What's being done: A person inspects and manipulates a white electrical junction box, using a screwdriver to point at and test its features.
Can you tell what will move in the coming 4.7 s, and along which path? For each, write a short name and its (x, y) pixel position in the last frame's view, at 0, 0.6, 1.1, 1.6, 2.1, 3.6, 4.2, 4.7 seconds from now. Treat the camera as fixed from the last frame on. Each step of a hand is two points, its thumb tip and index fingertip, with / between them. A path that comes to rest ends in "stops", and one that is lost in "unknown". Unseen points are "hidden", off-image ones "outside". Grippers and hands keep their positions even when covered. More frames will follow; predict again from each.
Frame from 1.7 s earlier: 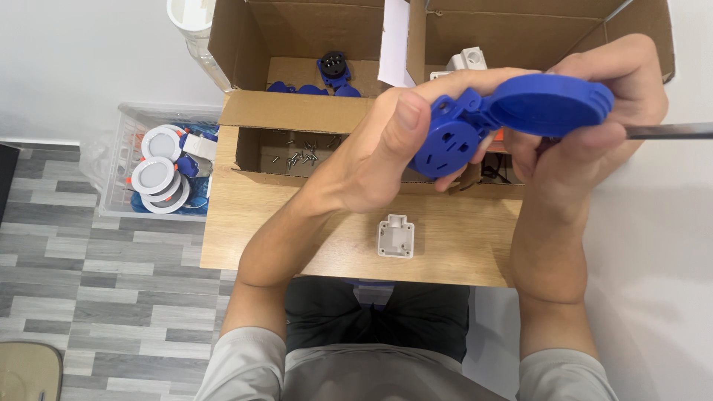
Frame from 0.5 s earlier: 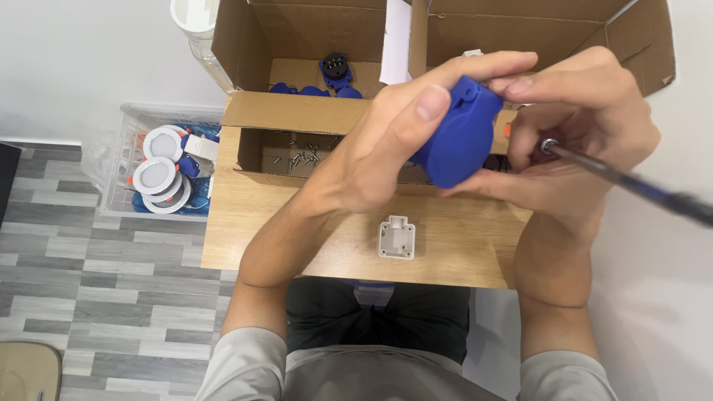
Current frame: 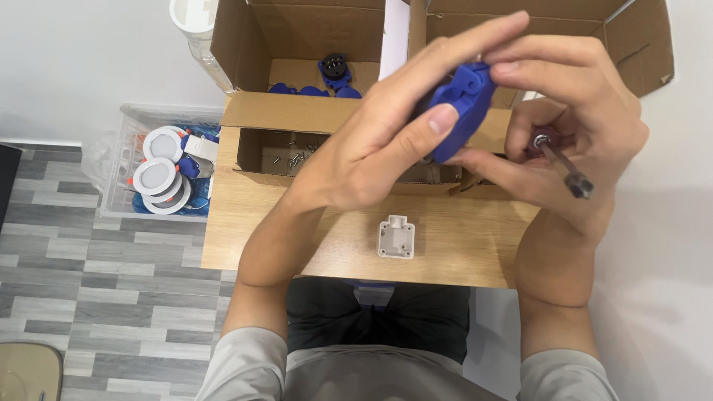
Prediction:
blue flip-lid socket with black terminal block: (457, 111) (456, 100) (468, 101) (478, 94) (480, 99) (321, 22) (318, 42) (315, 68)
white square junction box: (396, 238) (396, 238) (396, 238) (396, 238) (396, 238) hidden (378, 227) (451, 110)
orange-handled screwdriver: (546, 148) (576, 139) (576, 141) (583, 143) (589, 136) (404, 244) (420, 219) (513, 173)
left hand: (452, 111)/(509, 25) (485, 128)/(479, 11) (494, 143)/(483, 26) (484, 133)/(484, 47) (457, 120)/(491, 56) (333, 42)/(322, 18) (331, 8)/(302, 11) (459, 144)/(462, 47)
right hand: (444, 138)/(504, 69) (522, 109)/(524, 49) (508, 102)/(526, 68) (511, 108)/(544, 56) (528, 105)/(540, 41) (384, 275)/(365, 237) (397, 247)/(377, 211) (457, 136)/(471, 102)

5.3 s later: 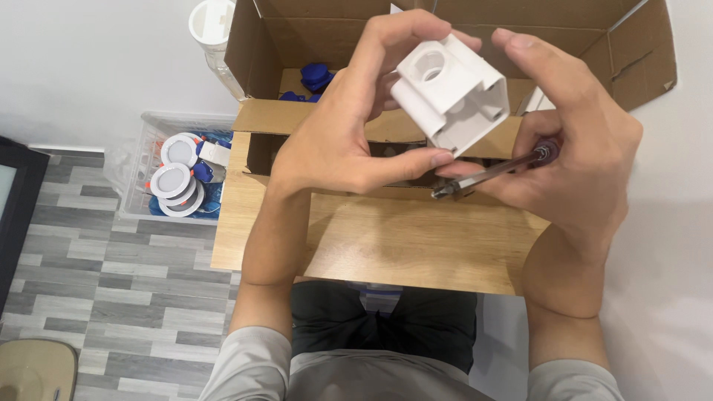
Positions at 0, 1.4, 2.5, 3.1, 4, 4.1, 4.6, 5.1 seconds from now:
white square junction box: (450, 95) (446, 68) (479, 121) (476, 131) (474, 132) (472, 131) (474, 121) (468, 97)
orange-handled screwdriver: (526, 160) (531, 169) (607, 174) (596, 153) (583, 149) (581, 148) (616, 137) (570, 131)
left hand: (455, 154)/(446, 36) (464, 148)/(429, 13) (476, 131)/(487, 86) (488, 147)/(496, 102) (486, 147)/(495, 102) (485, 148)/(494, 103) (466, 144)/(486, 60) (485, 122)/(482, 54)
right hand: (441, 154)/(516, 53) (472, 152)/(511, 75) (541, 134)/(532, 79) (529, 127)/(526, 111) (522, 133)/(526, 113) (519, 132)/(525, 113) (549, 105)/(526, 84) (509, 109)/(531, 33)

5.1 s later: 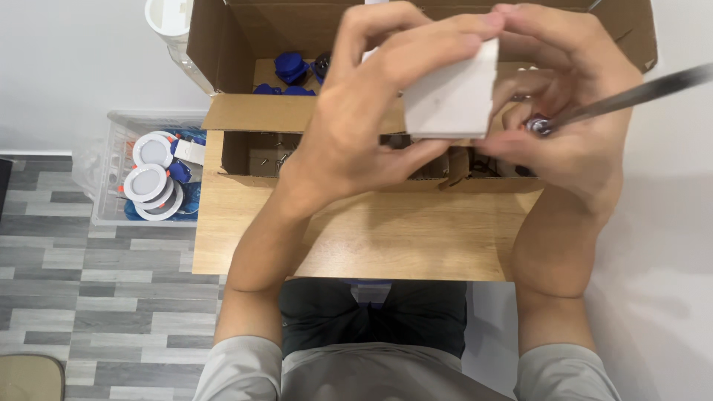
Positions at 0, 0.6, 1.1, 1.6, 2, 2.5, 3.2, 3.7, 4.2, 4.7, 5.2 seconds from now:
white square junction box: (450, 89) (491, 80) (470, 115) (470, 115) (470, 115) (470, 115) (470, 115) (470, 115) (470, 115) (470, 115) hidden
orange-handled screwdriver: (557, 120) (530, 62) (445, 159) (369, 248) (408, 242) (441, 223) (456, 222) stops
assembled white socket box with blue lid: hidden hidden hidden hidden hidden hidden (283, 246) (382, 263) (376, 260) (381, 258) (381, 254)
left hand: (469, 114)/(464, 40) (439, 76)/(393, 16) unknown
right hand: (493, 98)/(514, 16) (522, 70)/(509, 47) unknown

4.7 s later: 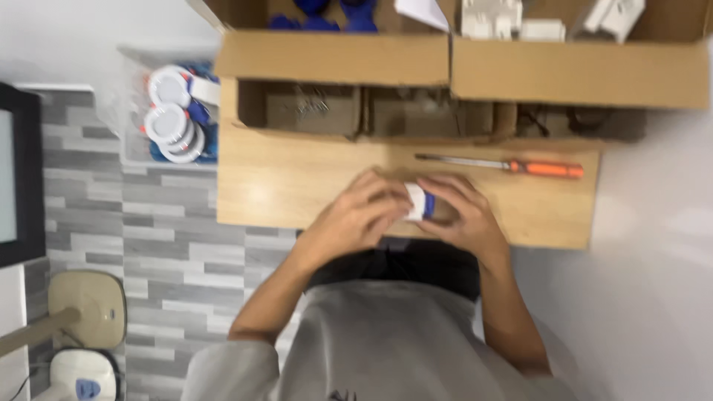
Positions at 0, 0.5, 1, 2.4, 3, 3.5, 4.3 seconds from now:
orange-handled screwdriver: (500, 165) (500, 165) (500, 165) (500, 165) (500, 165) (500, 165) (494, 190)
assembled white socket box with blue lid: (412, 203) (412, 199) (411, 200) (405, 202) (405, 201) (407, 202) (394, 193)
small white cable gland: hidden hidden hidden (394, 158) (398, 122) (385, 135) hidden
left hand: (400, 208)/(412, 206) (403, 208)/(421, 212) (402, 210)/(419, 210) (402, 164)/(410, 152) (418, 134)/(397, 133) (420, 186)/(420, 171) (404, 210)/(405, 184)
right hand: (412, 216)/(417, 181) (410, 215)/(417, 181) (409, 215)/(415, 179) (409, 217)/(415, 182) (405, 221)/(415, 181) (412, 224)/(428, 178) (525, 208)/(543, 201)

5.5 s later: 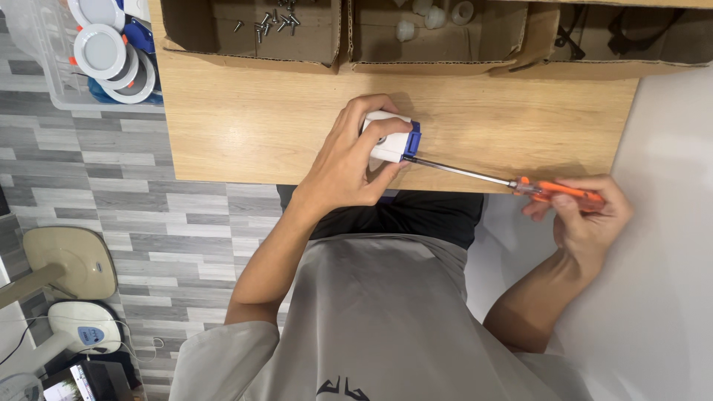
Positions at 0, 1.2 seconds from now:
right hand: (560, 193)/(563, 187) (553, 183)/(538, 182)

